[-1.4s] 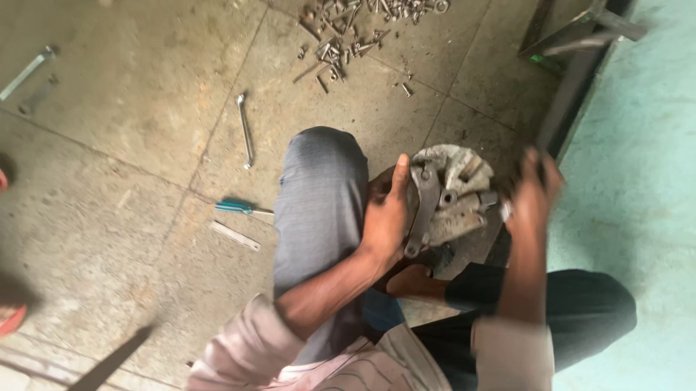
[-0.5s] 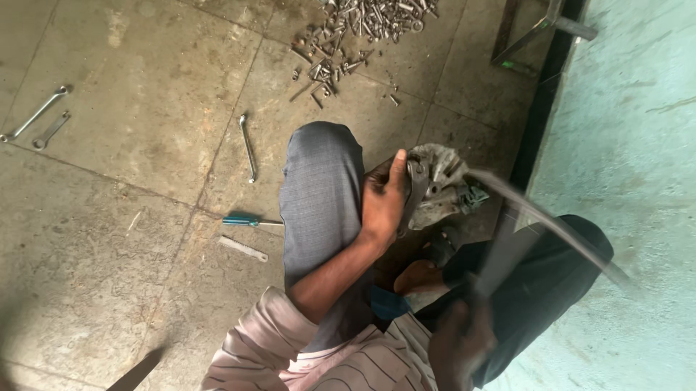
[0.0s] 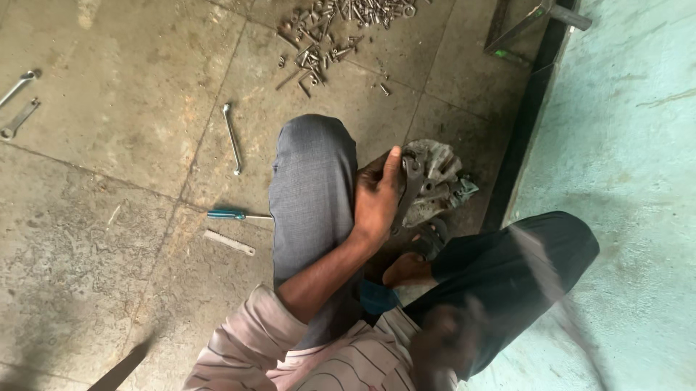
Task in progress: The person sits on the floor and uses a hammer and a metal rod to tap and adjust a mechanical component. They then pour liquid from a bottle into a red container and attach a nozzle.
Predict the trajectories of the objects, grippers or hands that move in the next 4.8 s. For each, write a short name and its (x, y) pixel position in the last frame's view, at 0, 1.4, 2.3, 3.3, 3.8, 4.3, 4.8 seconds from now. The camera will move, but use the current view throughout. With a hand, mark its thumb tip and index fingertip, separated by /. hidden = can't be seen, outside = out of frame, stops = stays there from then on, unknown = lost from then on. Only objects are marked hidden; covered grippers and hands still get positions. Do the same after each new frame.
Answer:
round metal brake plate with lever arm: (427, 181) (432, 182) (437, 191) (408, 222) (420, 224) (425, 222) (413, 214)
T-shaped metal wrench: (527, 304) (462, 245) (475, 235) (462, 142) (490, 154) (519, 161) (508, 150)
left hand: (397, 153)/(409, 180) (403, 158)/(413, 163) (414, 160)/(415, 182) (429, 197)/(405, 141) (410, 232)/(424, 210) (408, 239)/(424, 213) (399, 229)/(415, 190)
right hand: (455, 320)/(470, 299) (428, 293)/(429, 293) (435, 292)/(442, 278) (429, 214)/(439, 189) (441, 220)/(448, 192) (428, 230)/(464, 210) (423, 219)/(452, 209)

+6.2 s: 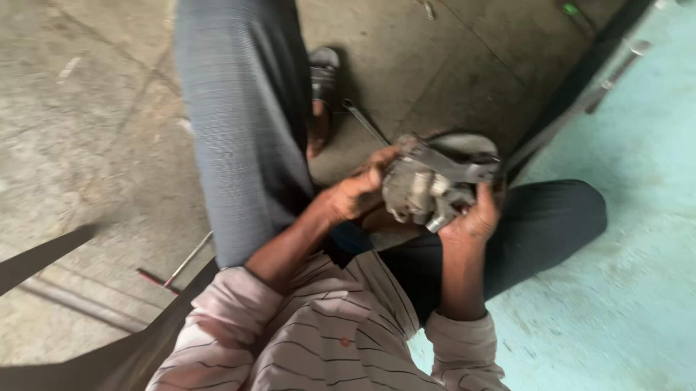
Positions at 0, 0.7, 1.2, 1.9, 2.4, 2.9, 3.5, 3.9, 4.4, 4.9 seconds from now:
round metal brake plate with lever arm: (437, 179) (417, 156) (402, 143) (410, 139) (416, 145) (415, 146) (416, 150) (412, 141) (416, 153) (413, 153)
T-shaped metal wrench: (565, 117) (578, 180) (476, 207) (647, 345) (480, 194) (624, 354) (488, 196) (503, 230) (475, 224) (525, 284)
left hand: (387, 190)/(428, 144) (403, 141)/(406, 142) (381, 123)/(380, 131) (392, 118)/(392, 123) (390, 120)/(397, 121) (400, 128)/(402, 132) (398, 122)/(406, 118) (391, 120)/(400, 118) (386, 124)/(394, 129) (384, 132)/(392, 125)
right hand: (484, 176)/(482, 156) (519, 210)/(499, 208) (435, 256)/(446, 239) (535, 323)/(543, 306) (444, 253)/(460, 236) (486, 296)/(497, 293) (454, 262)/(448, 265) (453, 268)/(460, 266) (448, 278)/(465, 282) (456, 280)/(453, 282)

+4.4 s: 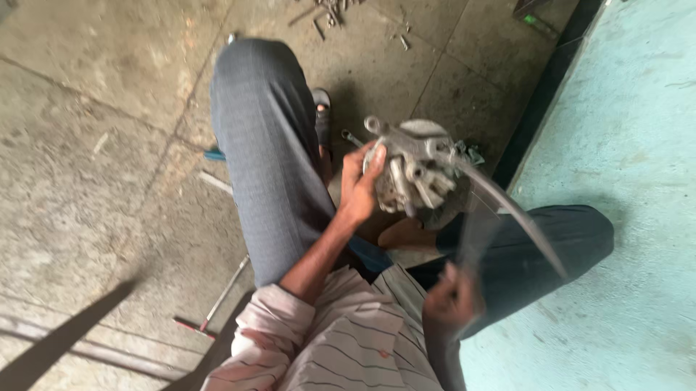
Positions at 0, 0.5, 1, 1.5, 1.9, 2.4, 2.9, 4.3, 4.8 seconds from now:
round metal brake plate with lever arm: (413, 168) (411, 168) (400, 172) (418, 204) (422, 201) (424, 205) (436, 188) stops
T-shaped metal wrench: (478, 223) (535, 270) (495, 214) (530, 148) (544, 171) (551, 174) (546, 183) (526, 211) (525, 219)
left hand: (383, 148)/(391, 150) (382, 155)/(389, 147) (373, 156)/(375, 150) (391, 161)/(400, 157) (417, 181)/(412, 149) (420, 189)/(403, 152) (435, 192)/(409, 159) (428, 197)/(419, 151) (428, 203)/(421, 157)
right hand: (464, 277)/(480, 277) (472, 277)/(469, 280) (461, 268)/(460, 262) (470, 205)/(470, 184) (460, 209)/(471, 194) (475, 210)/(476, 199) (436, 210)/(465, 192) (437, 208)/(458, 185) (439, 207)/(465, 184)

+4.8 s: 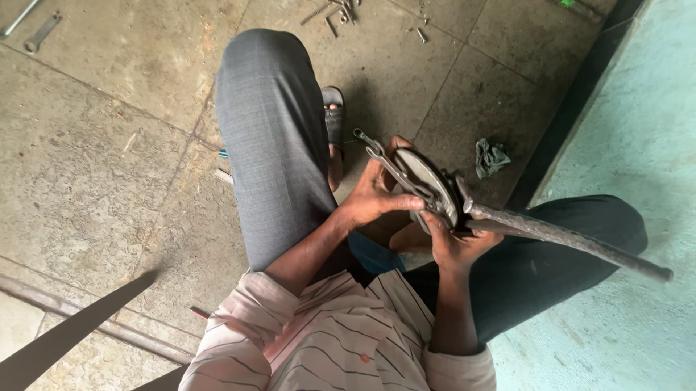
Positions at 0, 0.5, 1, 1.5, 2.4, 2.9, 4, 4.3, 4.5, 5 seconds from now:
round metal brake plate with lever arm: (426, 189) (419, 184) (421, 185) (422, 201) (423, 203) (418, 187) (441, 204) (435, 209) (433, 202) (431, 191)
T-shaped metal wrench: (527, 229) (489, 221) (516, 221) (549, 211) (524, 206) (536, 149) (569, 163) (556, 187) (569, 179) (543, 119)
left hand: (422, 208)/(418, 158) (420, 203)/(410, 151) (427, 201)/(422, 145) (428, 212)/(442, 178) (415, 210)/(425, 175) (420, 179)/(419, 146) (431, 213)/(441, 155) (427, 206)/(443, 178) (433, 211)/(451, 172) (435, 180)/(437, 153)
right hand: (431, 213)/(462, 188) (428, 212)/(472, 186) (433, 212)/(464, 194) (453, 220)/(474, 206) (443, 215)/(451, 195) (445, 188)/(467, 178) (468, 199)/(471, 175) (461, 206)/(477, 191) (465, 210)/(477, 192) (501, 163)/(496, 161)

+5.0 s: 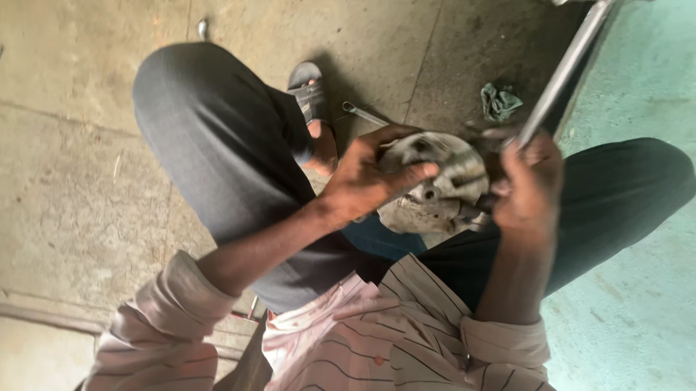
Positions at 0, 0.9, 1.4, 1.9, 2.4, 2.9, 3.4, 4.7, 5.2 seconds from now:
round metal brake plate with lever arm: (433, 185) (421, 170) (424, 169) (421, 160) (415, 156) (399, 142) (385, 98) (413, 110) (403, 103)
T-shaped metal wrench: (560, 76) (500, 204) (492, 218) (513, 223) (508, 236) (515, 42) (438, 44) stops
left hand: (435, 173)/(434, 137) (405, 138)/(417, 133) (394, 125)/(406, 135) (399, 124)/(397, 120) (392, 123)/(391, 119) (373, 111)/(373, 107) (383, 98)/(373, 85) (416, 108)/(397, 83) (406, 102)/(392, 82)
right hand: (513, 135)/(505, 132) (491, 260)/(516, 237) (476, 257)/(502, 235) (475, 258)/(497, 240) (468, 261)/(471, 250) (505, 65)/(503, 69) (465, 113)/(465, 103) (416, 135)/(425, 116) (411, 138)/(419, 116)

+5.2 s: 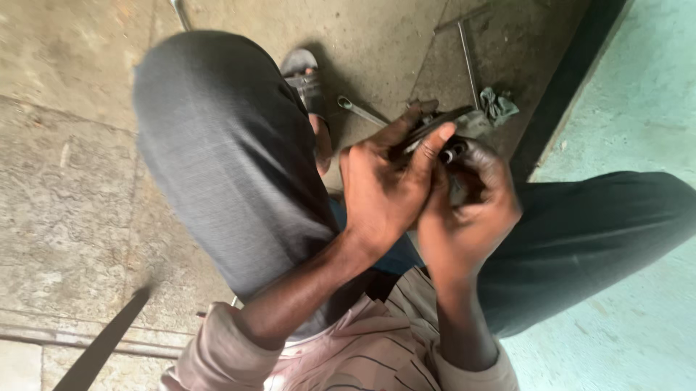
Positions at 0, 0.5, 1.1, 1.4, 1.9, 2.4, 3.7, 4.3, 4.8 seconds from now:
round metal brake plate with lever arm: (444, 130) (472, 140) (459, 128) (467, 99) (495, 124) (488, 128) (573, 109) (576, 181) (564, 127)
left hand: (453, 133)/(431, 104) (450, 137)/(439, 103) (436, 136)/(424, 98) (449, 150)/(400, 83) (443, 160)/(444, 114) (419, 139)/(460, 126) (521, 235)/(512, 153) (487, 203)/(521, 119) (522, 211)/(492, 90)
right hand: (447, 168)/(461, 147) (462, 191)/(496, 176) (426, 230)/(420, 218) (446, 198)/(447, 192) (542, 196)/(558, 179) (475, 228)/(501, 205) (560, 211)/(569, 142) (534, 196)/(610, 140) (542, 191)/(607, 102)

